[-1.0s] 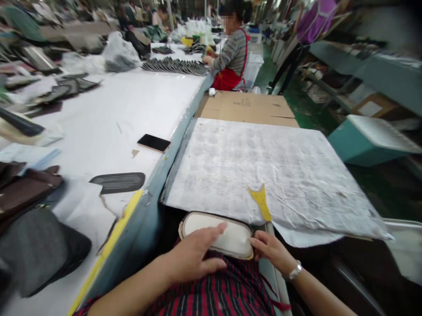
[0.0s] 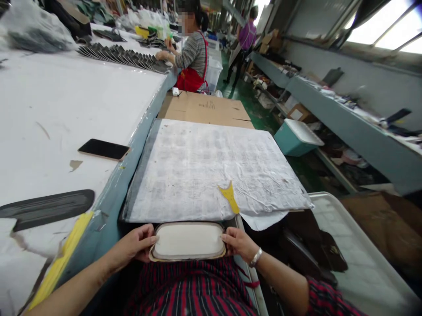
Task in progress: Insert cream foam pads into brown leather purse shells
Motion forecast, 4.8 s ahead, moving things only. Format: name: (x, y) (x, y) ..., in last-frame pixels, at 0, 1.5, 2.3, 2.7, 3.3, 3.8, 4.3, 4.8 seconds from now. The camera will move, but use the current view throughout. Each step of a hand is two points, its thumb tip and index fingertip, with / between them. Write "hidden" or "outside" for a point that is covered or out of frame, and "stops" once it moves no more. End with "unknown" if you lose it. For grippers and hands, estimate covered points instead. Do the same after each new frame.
cream oval foam pad: (189, 240) (192, 243) (190, 244) (191, 244) (190, 248) (190, 246) (183, 251) (178, 244)
brown leather purse shell: (189, 245) (193, 248) (190, 249) (191, 249) (190, 254) (190, 252) (183, 259) (179, 253)
left hand: (159, 239)/(149, 243) (183, 228)/(195, 210) (163, 235)/(172, 221) (169, 245)/(179, 228) (192, 281)/(198, 258) (193, 260)/(197, 254) (158, 275)/(156, 251) (160, 260)/(157, 251)
right hand: (222, 238)/(229, 243) (213, 213)/(204, 218) (179, 223)/(170, 227) (179, 220)/(174, 218) (216, 268)/(217, 271) (215, 256)/(214, 259) (198, 270)/(196, 226) (171, 270)/(175, 219)

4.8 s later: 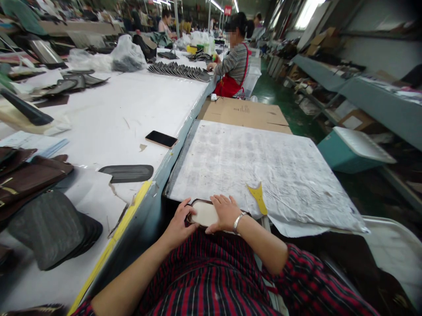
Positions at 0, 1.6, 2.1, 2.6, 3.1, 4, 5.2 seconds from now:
cream oval foam pad: (213, 215) (224, 217) (224, 217) (222, 218) stops
brown leather purse shell: (213, 221) (224, 222) (223, 221) (221, 222) (220, 221) (222, 223) (218, 226)
yellow forked plastic tool: (257, 197) (258, 195) (273, 193) (257, 225) (257, 223) (256, 239) (232, 203)
left hand: (197, 223)/(196, 216) (237, 241)/(242, 210) (236, 244)/(238, 204) (237, 242)/(242, 207) (240, 242)/(244, 209) (247, 260)/(250, 209) (183, 203)/(196, 199)
right hand: (205, 234)/(209, 197) (259, 195)/(262, 195) (268, 197)/(269, 192) (256, 212)/(259, 219) (255, 210)/(257, 217) (259, 225)/(259, 232) (221, 192)/(229, 200)

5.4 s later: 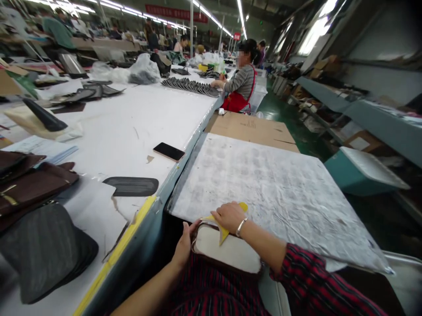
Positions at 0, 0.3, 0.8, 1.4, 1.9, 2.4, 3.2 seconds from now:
brown leather purse shell: (226, 256) (227, 255) (230, 258) (230, 257) (226, 266) (224, 266) (227, 258)
yellow forked plastic tool: (226, 221) (220, 219) (215, 220) (234, 229) outside (199, 289) (183, 279)
left hand: (186, 222)/(201, 219) (185, 218)/(202, 216) (194, 221)/(202, 223) (198, 222)/(208, 222) (202, 230)/(209, 224) (183, 221)/(208, 225) (196, 212)/(213, 221)
right hand: (212, 212)/(220, 218) (206, 211)/(215, 216) (200, 216)/(209, 218) (220, 218)/(227, 227) (266, 305)/(262, 304) (196, 273)/(199, 277) (189, 261)/(188, 262)

